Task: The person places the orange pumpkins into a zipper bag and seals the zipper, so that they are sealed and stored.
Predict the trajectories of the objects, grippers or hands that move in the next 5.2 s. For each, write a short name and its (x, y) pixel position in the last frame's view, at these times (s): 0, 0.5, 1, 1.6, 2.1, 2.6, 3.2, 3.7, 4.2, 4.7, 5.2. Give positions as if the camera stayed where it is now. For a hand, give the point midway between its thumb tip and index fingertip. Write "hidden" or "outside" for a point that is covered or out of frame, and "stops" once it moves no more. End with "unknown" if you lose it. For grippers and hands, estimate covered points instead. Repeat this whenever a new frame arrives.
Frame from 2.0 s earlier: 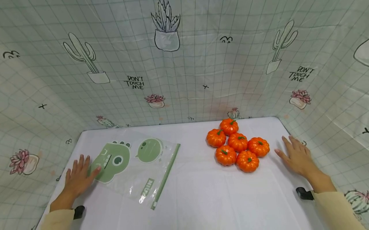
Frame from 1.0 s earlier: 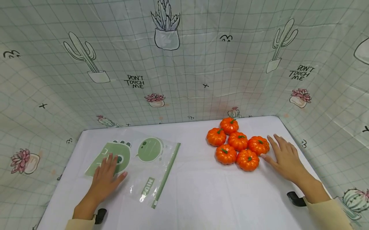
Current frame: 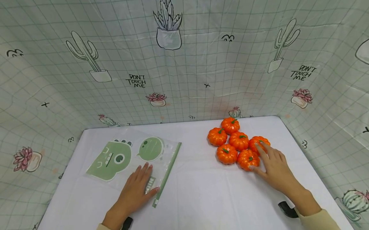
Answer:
small orange pumpkin: (248, 160) (248, 160) (248, 160) (248, 160) (248, 160) (248, 160) (248, 160) (246, 162) (234, 165) (210, 173) (192, 170)
left hand: (158, 176) (165, 182) (163, 182) (160, 186) (159, 184) (160, 183) (159, 182) (159, 180) (160, 178) stops
right hand: (253, 156) (249, 158) (250, 161) (249, 162) (248, 162) (247, 162) (247, 161) (246, 162) (233, 165) (210, 173) (193, 171)

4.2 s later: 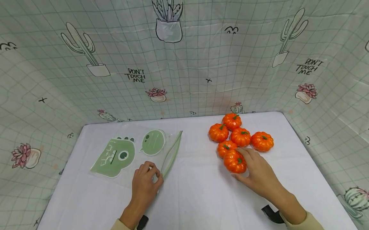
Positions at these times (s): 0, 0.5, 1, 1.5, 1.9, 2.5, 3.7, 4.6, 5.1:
small orange pumpkin: (235, 162) (211, 169) (193, 167) (181, 164) (178, 164) (177, 163) (165, 158) stops
left hand: (161, 175) (162, 174) (164, 176) (166, 175) (169, 174) (169, 174) (169, 168) stops
right hand: (235, 162) (211, 170) (194, 168) (182, 164) (178, 164) (180, 164) (181, 157) (228, 148) (233, 150)

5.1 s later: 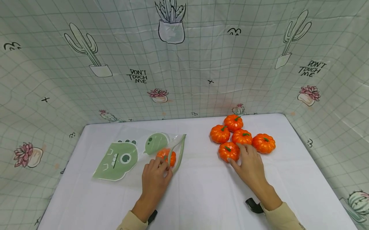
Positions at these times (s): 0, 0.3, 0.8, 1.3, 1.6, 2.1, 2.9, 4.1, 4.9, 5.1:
small orange pumpkin: (229, 152) (228, 152) (228, 153) (223, 155) (214, 156) (199, 157) (182, 157) (175, 159) (169, 157) (169, 157)
right hand: (234, 152) (232, 152) (231, 154) (226, 156) (217, 156) (202, 158) (185, 158) (181, 159) (189, 156) (200, 153)

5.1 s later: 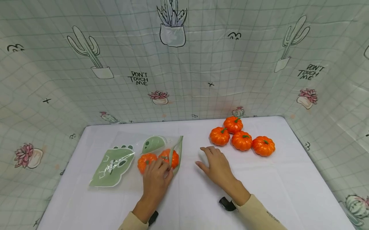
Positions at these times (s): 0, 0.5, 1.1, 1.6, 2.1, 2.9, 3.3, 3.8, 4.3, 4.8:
small orange pumpkin: (264, 146) (264, 146) (264, 146) (264, 146) (263, 146) (267, 147) (262, 147) (230, 155) (205, 162) (190, 164)
right hand: (200, 155) (229, 149) (250, 148) (266, 146) (265, 146) (268, 147) (263, 147) (232, 156) (208, 162) (193, 164)

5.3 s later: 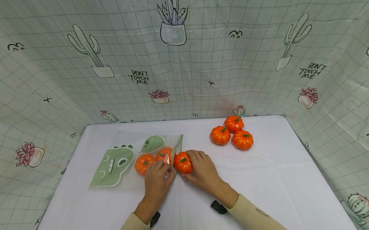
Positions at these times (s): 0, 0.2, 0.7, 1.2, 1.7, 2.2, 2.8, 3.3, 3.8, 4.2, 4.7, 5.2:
small orange pumpkin: (183, 163) (182, 163) (178, 164) (174, 165) (172, 165) (167, 165) (164, 167) stops
right hand: (186, 163) (183, 162) (179, 163) (178, 164) (179, 163) (178, 164) (200, 154) (230, 146) (248, 143) (251, 142) (249, 140) (247, 142)

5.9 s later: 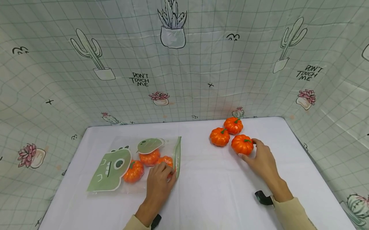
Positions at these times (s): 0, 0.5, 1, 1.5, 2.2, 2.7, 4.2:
small orange pumpkin: (242, 145) (225, 150) (204, 155) (189, 159) (179, 164) (176, 165) (164, 167)
right hand: (247, 147) (230, 152) (209, 156) (194, 160) (183, 165) (181, 165) (178, 168)

